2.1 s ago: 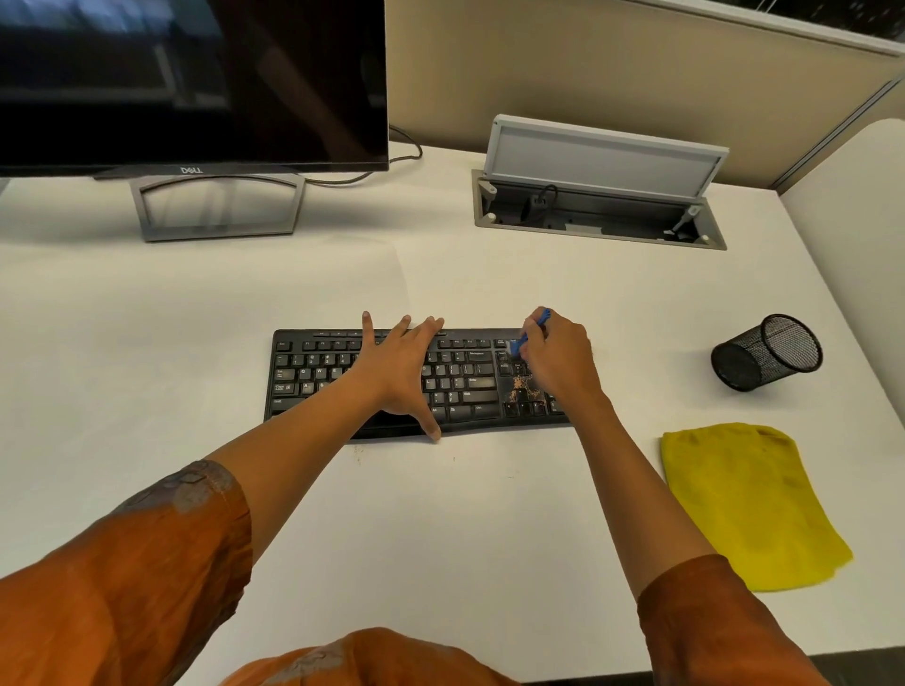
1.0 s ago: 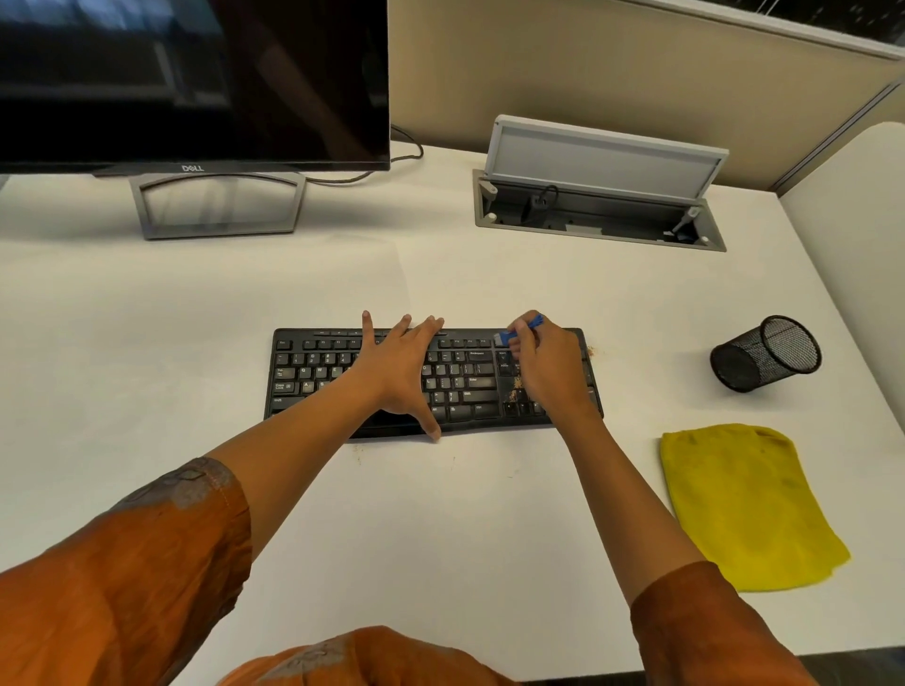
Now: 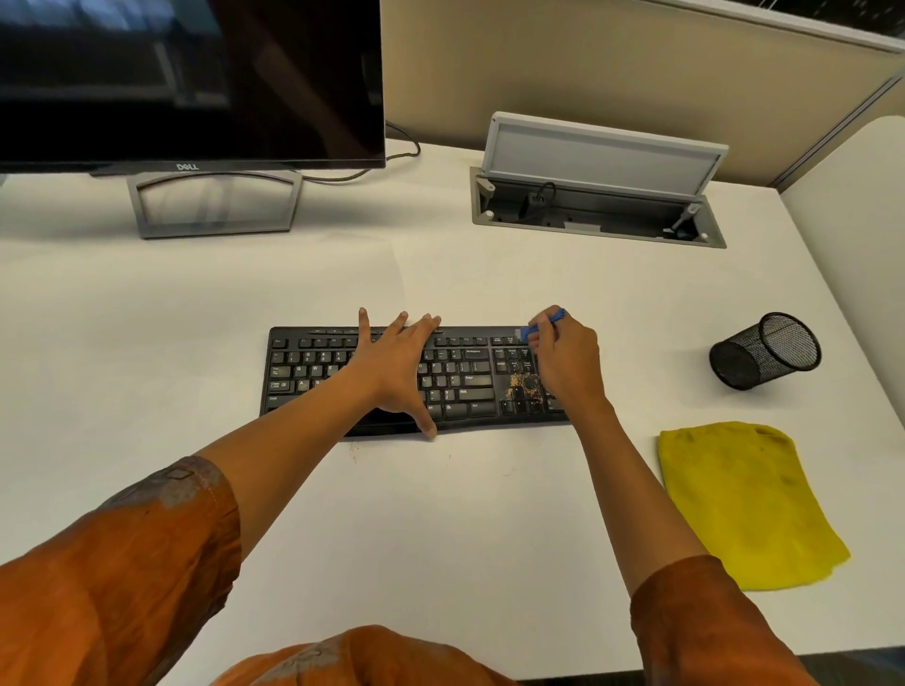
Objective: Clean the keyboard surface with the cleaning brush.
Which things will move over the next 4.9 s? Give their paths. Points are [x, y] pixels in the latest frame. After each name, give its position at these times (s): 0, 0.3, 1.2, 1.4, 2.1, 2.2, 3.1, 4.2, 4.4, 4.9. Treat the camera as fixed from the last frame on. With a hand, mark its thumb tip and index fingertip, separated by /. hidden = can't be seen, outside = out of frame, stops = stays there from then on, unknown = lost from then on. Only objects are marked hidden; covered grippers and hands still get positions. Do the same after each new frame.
small blue cleaning brush: [542, 324] [544, 331] [539, 323] [527, 332] [541, 353] [538, 337] [530, 335] [520, 334] [519, 357] [545, 344]
right hand: [548, 315]/[533, 333] [548, 317]/[535, 340] [544, 315]/[527, 332] [531, 325]/[516, 340] [544, 336]/[527, 354] [543, 328]/[524, 342] [538, 322]/[522, 344] [521, 328]/[513, 342] [519, 348]/[513, 364] [545, 340]/[537, 347]

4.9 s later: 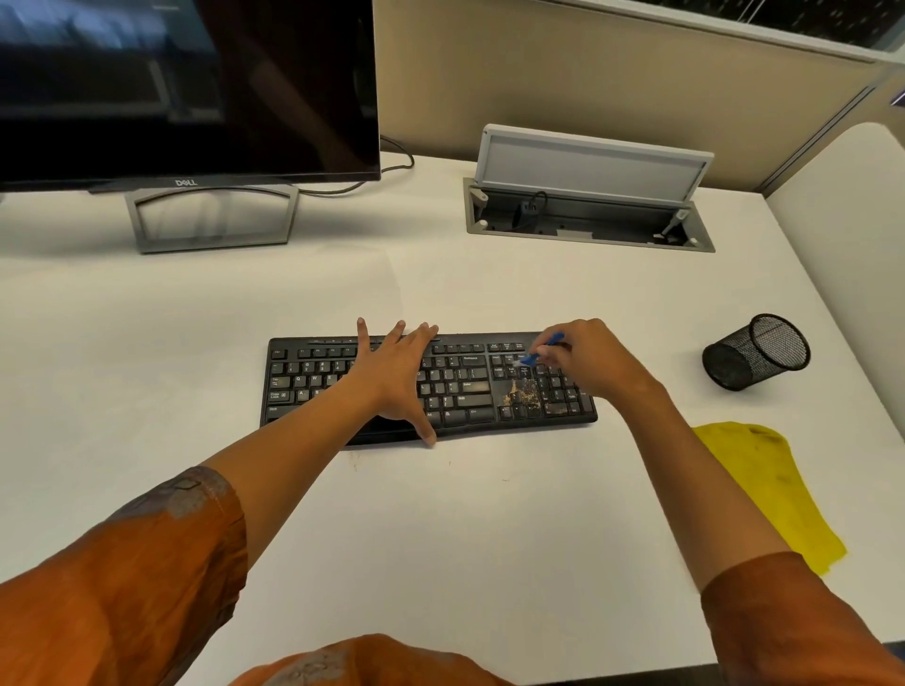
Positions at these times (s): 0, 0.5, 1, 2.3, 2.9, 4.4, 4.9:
small blue cleaning brush: [542, 349] [566, 347] [556, 364] [553, 352] [551, 343] [541, 363] [540, 359]
left hand: [439, 440]/[431, 323] [439, 439]/[431, 323] [439, 439]/[430, 322] [446, 444]/[452, 323] [476, 437]/[473, 317] [475, 436]/[469, 324] [475, 436]/[468, 324]
right hand: [541, 346]/[533, 353] [565, 340]/[558, 352] [557, 361]/[549, 373] [556, 342]/[547, 355] [555, 334]/[546, 349] [547, 344]/[534, 363] [545, 343]/[533, 365]

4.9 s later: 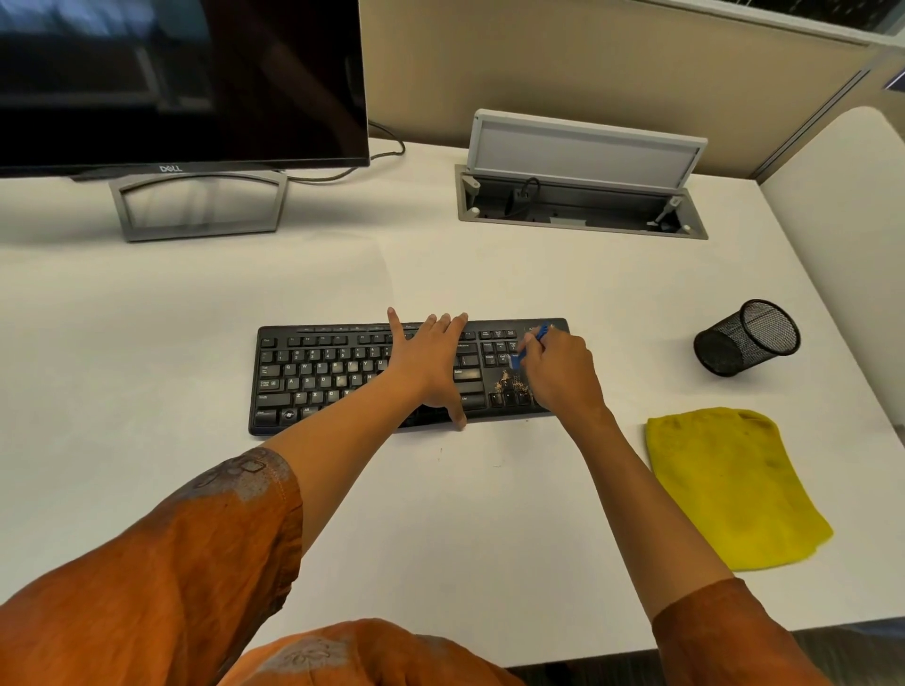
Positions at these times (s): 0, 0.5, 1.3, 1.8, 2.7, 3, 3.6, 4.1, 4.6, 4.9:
small blue cleaning brush: [530, 345] [530, 329] [505, 337] [516, 350] [523, 357] [529, 353] [538, 368] [545, 365] [552, 361] [555, 385]
right hand: [535, 329]/[524, 351] [536, 320]/[522, 339] [510, 330]/[499, 347] [519, 340]/[505, 354] [527, 349]/[516, 365] [533, 341]/[524, 358] [537, 358]/[529, 371] [546, 351]/[536, 364] [554, 351]/[539, 362] [557, 366]/[547, 387]

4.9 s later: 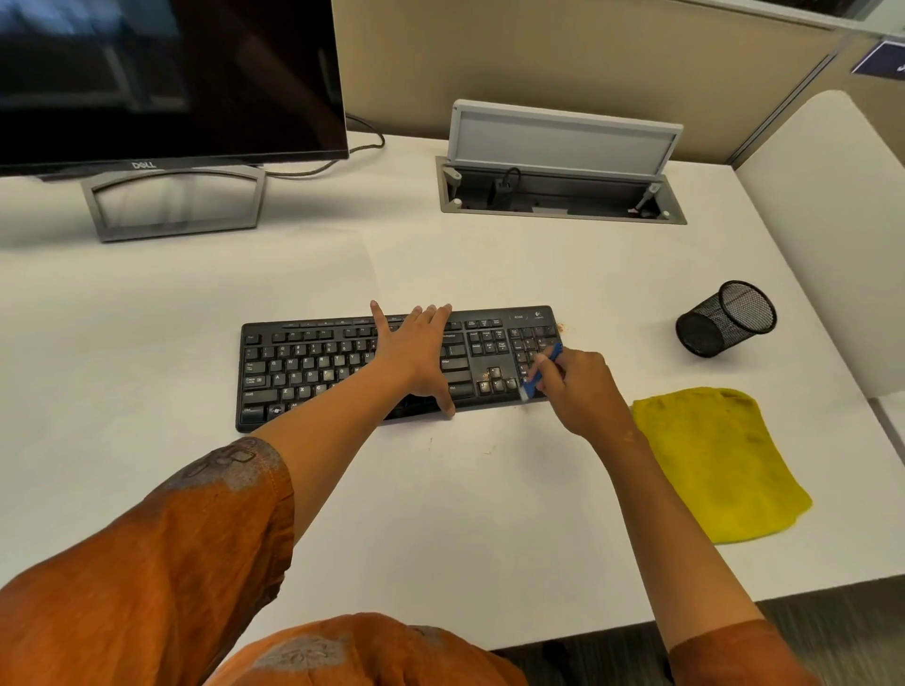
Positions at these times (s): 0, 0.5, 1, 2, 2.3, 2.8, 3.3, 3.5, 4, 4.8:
small blue cleaning brush: [542, 371] [524, 356] [543, 360] [508, 352] [509, 365] [505, 364] [493, 358] [493, 371] [497, 366] [510, 368]
right hand: [543, 352]/[534, 373] [531, 348]/[515, 361] [544, 341]/[533, 361] [511, 347]/[499, 359] [512, 355]/[502, 374] [512, 350]/[498, 363] [496, 348]/[482, 363] [493, 354]/[487, 378] [498, 357]/[489, 378] [515, 355]/[504, 377]

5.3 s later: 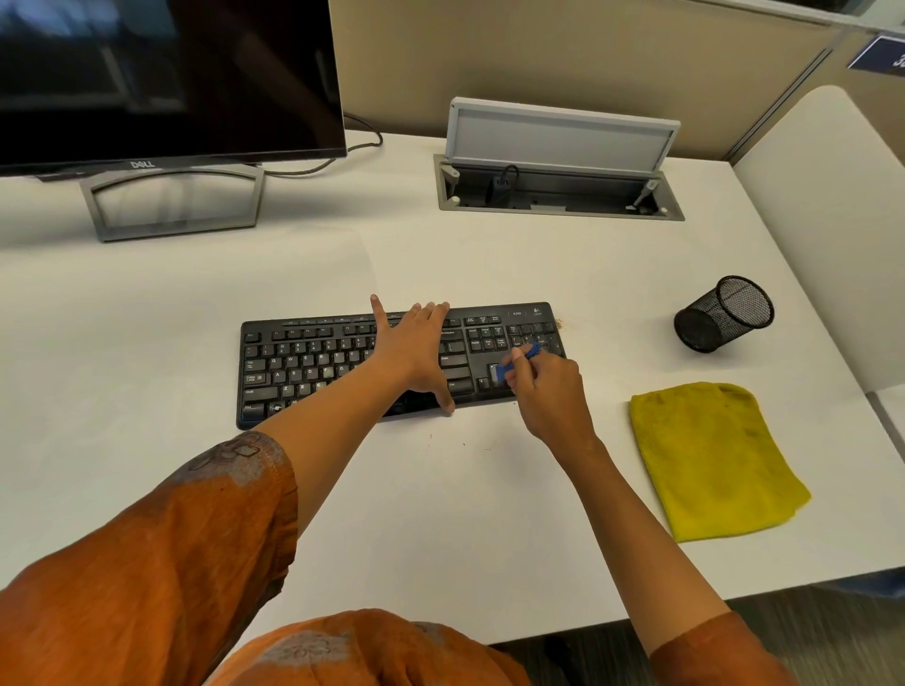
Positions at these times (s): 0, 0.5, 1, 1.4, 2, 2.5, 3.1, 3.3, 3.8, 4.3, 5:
small blue cleaning brush: [516, 361] [510, 378] [509, 363] [527, 350] [532, 361] [524, 370] [538, 345] [544, 364] [547, 358] [545, 366] [526, 365]
right hand: [520, 349]/[508, 369] [512, 360]/[509, 387] [511, 356]/[503, 366] [528, 345]/[519, 355] [535, 352]/[523, 372] [528, 357]/[521, 380] [541, 339]/[530, 350] [547, 354]/[538, 369] [549, 352]/[537, 369] [549, 348]/[539, 369] [527, 352]/[522, 373]

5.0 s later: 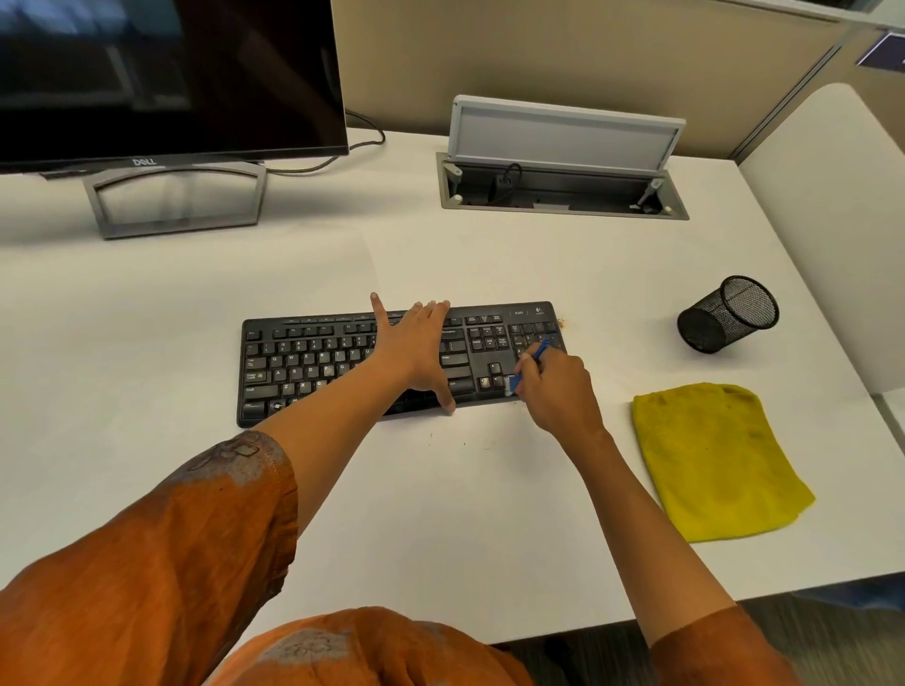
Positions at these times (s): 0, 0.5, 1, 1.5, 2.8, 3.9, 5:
small blue cleaning brush: [527, 365] [520, 354] [512, 369] [535, 366] [555, 326] [562, 343] [539, 318]
left hand: [457, 407]/[442, 299] [457, 407]/[442, 299] [457, 407]/[442, 299] [457, 407]/[442, 300] [504, 401]/[481, 294] stops
right hand: [529, 351]/[523, 373] [521, 344]/[508, 364] [514, 358]/[504, 378] [535, 358]/[518, 375] [567, 311]/[555, 326] [572, 336]/[555, 346] [547, 308]/[532, 319]

